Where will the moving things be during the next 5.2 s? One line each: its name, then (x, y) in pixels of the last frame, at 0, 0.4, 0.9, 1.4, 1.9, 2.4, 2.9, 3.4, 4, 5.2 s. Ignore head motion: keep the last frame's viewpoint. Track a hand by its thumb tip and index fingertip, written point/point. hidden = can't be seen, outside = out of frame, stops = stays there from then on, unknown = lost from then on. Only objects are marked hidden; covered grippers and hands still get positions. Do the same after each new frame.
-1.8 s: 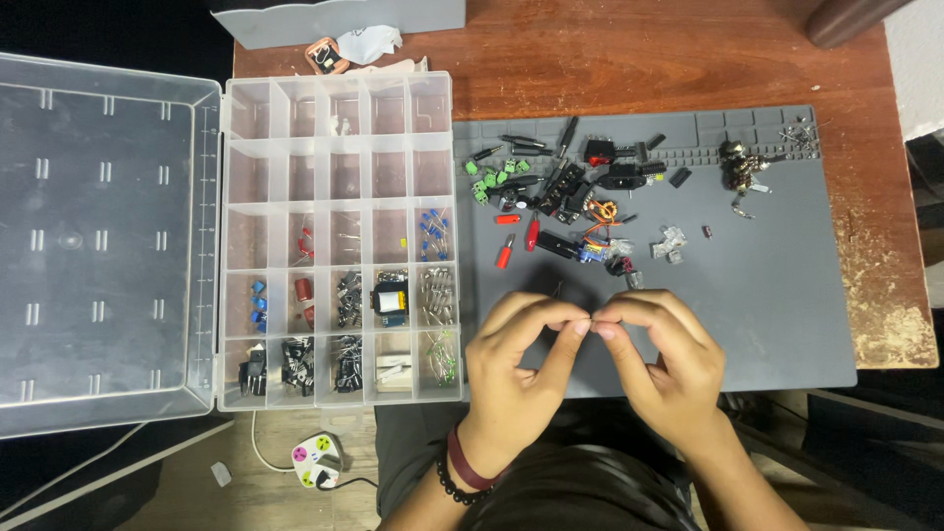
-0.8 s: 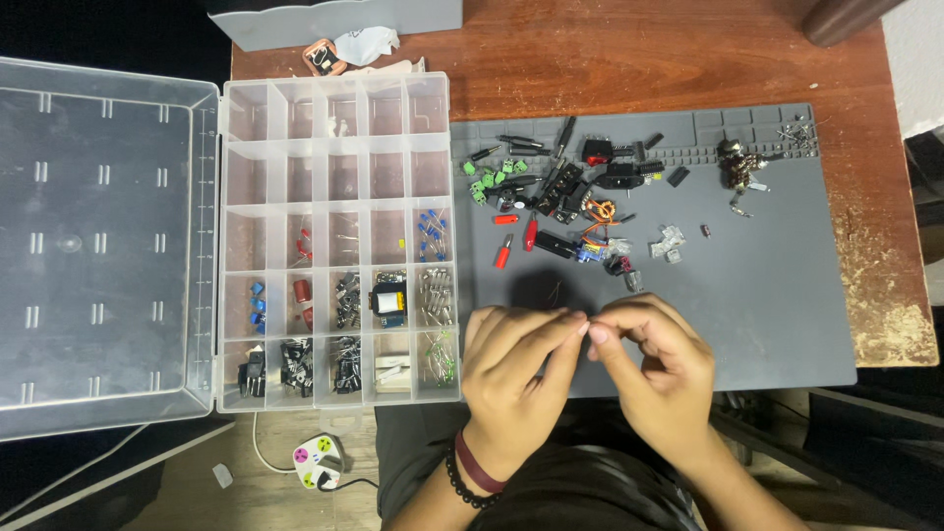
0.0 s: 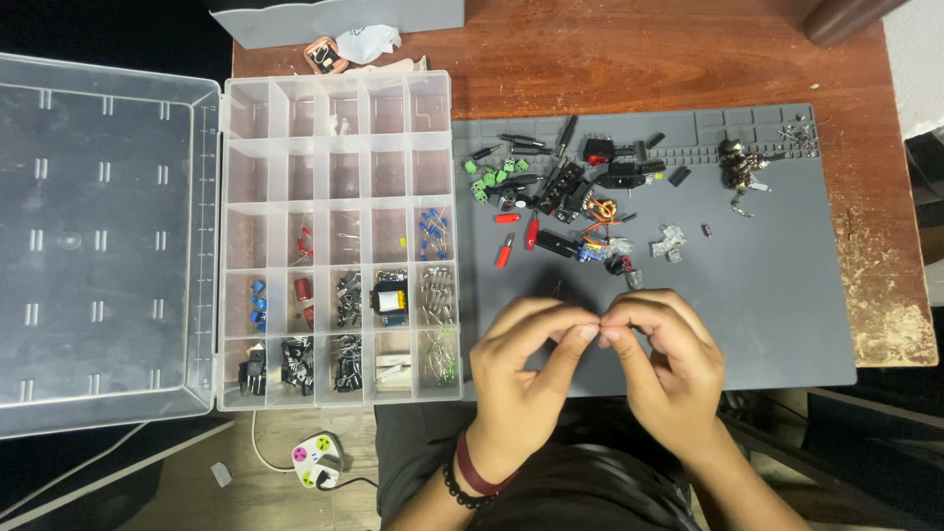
red LED: (600, 324) (588, 315) (605, 319) (603, 335) (600, 318) (599, 319) (596, 330) (595, 319) (583, 334) (270, 243)
left hand: (588, 324)/(595, 324) (579, 318)/(585, 321) (597, 329)/(598, 321) (582, 331)/(593, 328) (583, 319)/(589, 317) (574, 319)/(584, 319) (578, 324)/(587, 326) (579, 319)/(584, 319) (566, 335)/(575, 335) (266, 246)/(254, 238)
right hand: (612, 322)/(605, 324) (599, 320)/(591, 327) (611, 319)/(614, 319) (611, 337)/(605, 334) (604, 320)/(612, 323) (596, 326)/(607, 311) (596, 341)/(603, 339) (600, 321)/(610, 334) (588, 339)/(587, 337) (643, 294)/(643, 306)

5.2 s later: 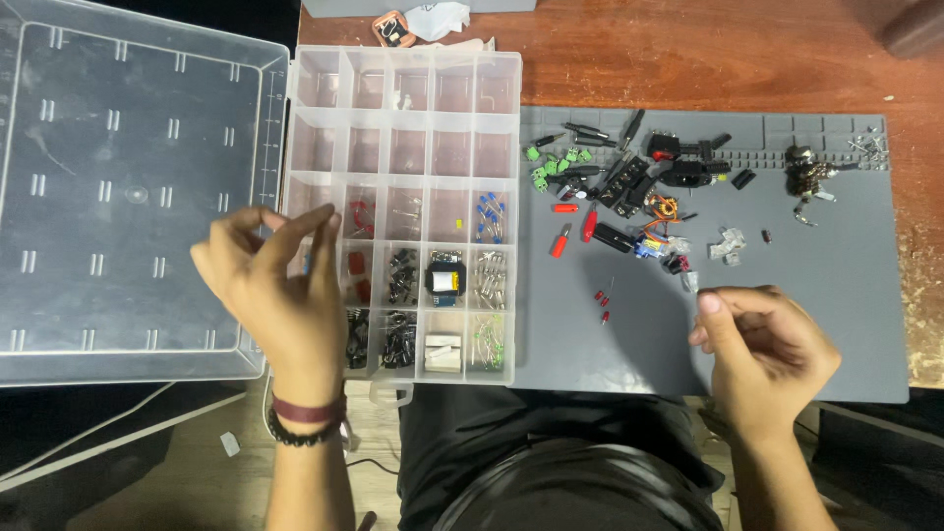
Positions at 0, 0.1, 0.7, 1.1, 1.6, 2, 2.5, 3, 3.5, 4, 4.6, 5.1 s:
red LED: (605, 317) (605, 317) (605, 317) (609, 318) (640, 299) (638, 293) (642, 294) (653, 293) (650, 303) (638, 303) (636, 300) (643, 293)
left hand: (333, 215)/(324, 206) (340, 210)/(336, 200) (422, 251)/(406, 230) (566, 296)/(565, 280) (633, 301)/(640, 295) (633, 298)/(634, 304) (640, 304)/(640, 299) (645, 314)/(652, 295) (641, 311)/(643, 301) (630, 314)/(631, 317) (626, 310)/(628, 303) (627, 315)/(635, 292)
right hand: (708, 293)/(708, 305) (701, 297)/(699, 309) (624, 338)/(629, 324) (614, 324)/(613, 318) (641, 305)/(640, 307) (649, 301)/(643, 288) (640, 302)/(644, 298) (648, 310)/(653, 296) (652, 307)/(660, 327) (644, 317)/(641, 306) (640, 320)/(640, 305) (643, 299)/(633, 323)

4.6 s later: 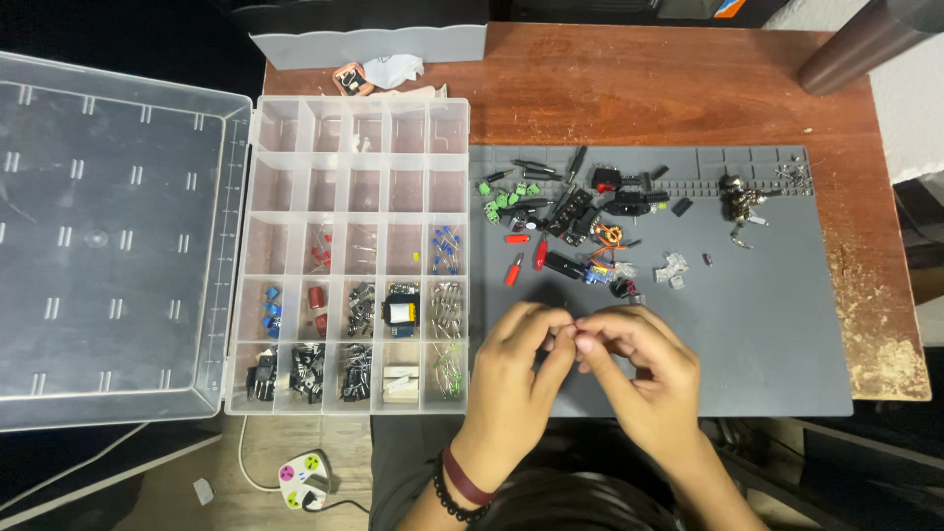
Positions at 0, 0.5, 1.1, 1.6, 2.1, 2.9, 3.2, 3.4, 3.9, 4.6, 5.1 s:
red LED: (575, 324) (581, 318) (429, 278) (305, 234) hidden hidden hidden hidden hidden hidden hidden
red LED: (556, 326) (556, 326) (556, 326) (556, 326) (556, 326) (570, 316) (571, 316) (575, 315) (576, 327) (582, 347) (585, 340)
left hand: (567, 335)/(570, 328) (565, 340)/(572, 317) (427, 287)/(432, 285) (292, 246)/(298, 235) (441, 305)/(446, 288) (549, 331)/(553, 316) (548, 332)/(554, 311) (554, 327)/(562, 296) (564, 327)/(566, 321) (577, 350)/(580, 353) (568, 335)/(571, 338)
right hand: (581, 344)/(581, 329) (585, 324)/(578, 347) (565, 343)/(573, 374) (592, 330)/(592, 351) (580, 343)/(577, 318) (581, 327)/(578, 318) (579, 323)/(578, 311) (586, 328)/(581, 322) (581, 337)/(578, 330) (589, 360)/(586, 355) (586, 362)/(592, 340)

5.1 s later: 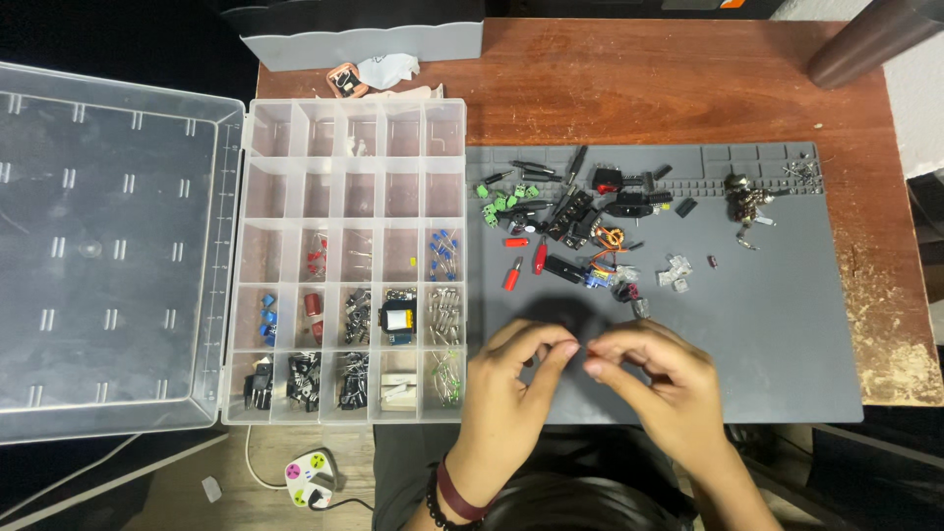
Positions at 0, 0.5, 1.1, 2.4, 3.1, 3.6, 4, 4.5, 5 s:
red LED: (587, 348) (588, 357) (601, 356) (597, 349) (592, 345) (597, 350) (595, 342) (598, 351) (555, 355)
left hand: (569, 344)/(573, 347) (579, 356)/(585, 366) (600, 367)/(598, 356) (591, 358)/(590, 353) (576, 343)/(585, 344) (580, 346)/(591, 354) (583, 348)/(587, 341) (576, 357)/(586, 349) (529, 360)/(551, 356)
right hand: (588, 370)/(594, 348) (599, 357)/(594, 368) (605, 357)/(607, 360) (606, 357)/(604, 347) (604, 353)/(598, 345) (615, 351)/(603, 354) (606, 351)/(604, 343) (615, 356)/(607, 352) (560, 355)/(565, 358)

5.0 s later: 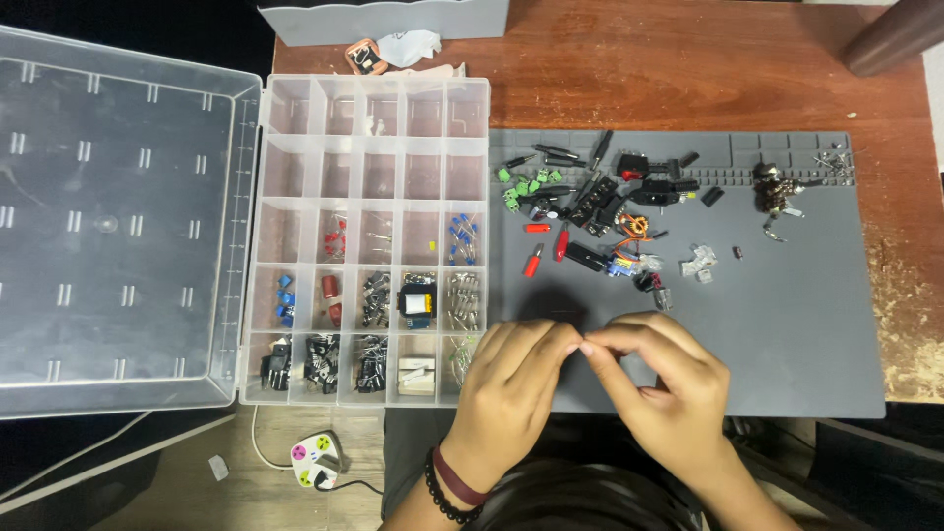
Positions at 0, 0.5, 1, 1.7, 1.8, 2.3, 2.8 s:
red LED: (581, 342) (545, 358) (373, 278) hidden hidden hidden hidden
red LED: hidden (576, 311) (576, 311) (576, 311) (576, 311) (591, 320) (614, 319)
left hand: (555, 347)/(576, 343) (529, 352)/(534, 362) (366, 286)/(369, 279) (354, 279)/(344, 264) (394, 292)/(387, 273) (579, 332)/(575, 307) (608, 326)/(598, 323)
right hand: (585, 342)/(590, 345) (555, 365)/(553, 361) (579, 335)/(574, 330) (625, 328)/(622, 321) (621, 331)/(620, 321) (601, 327)/(598, 319) (622, 328)/(623, 326)

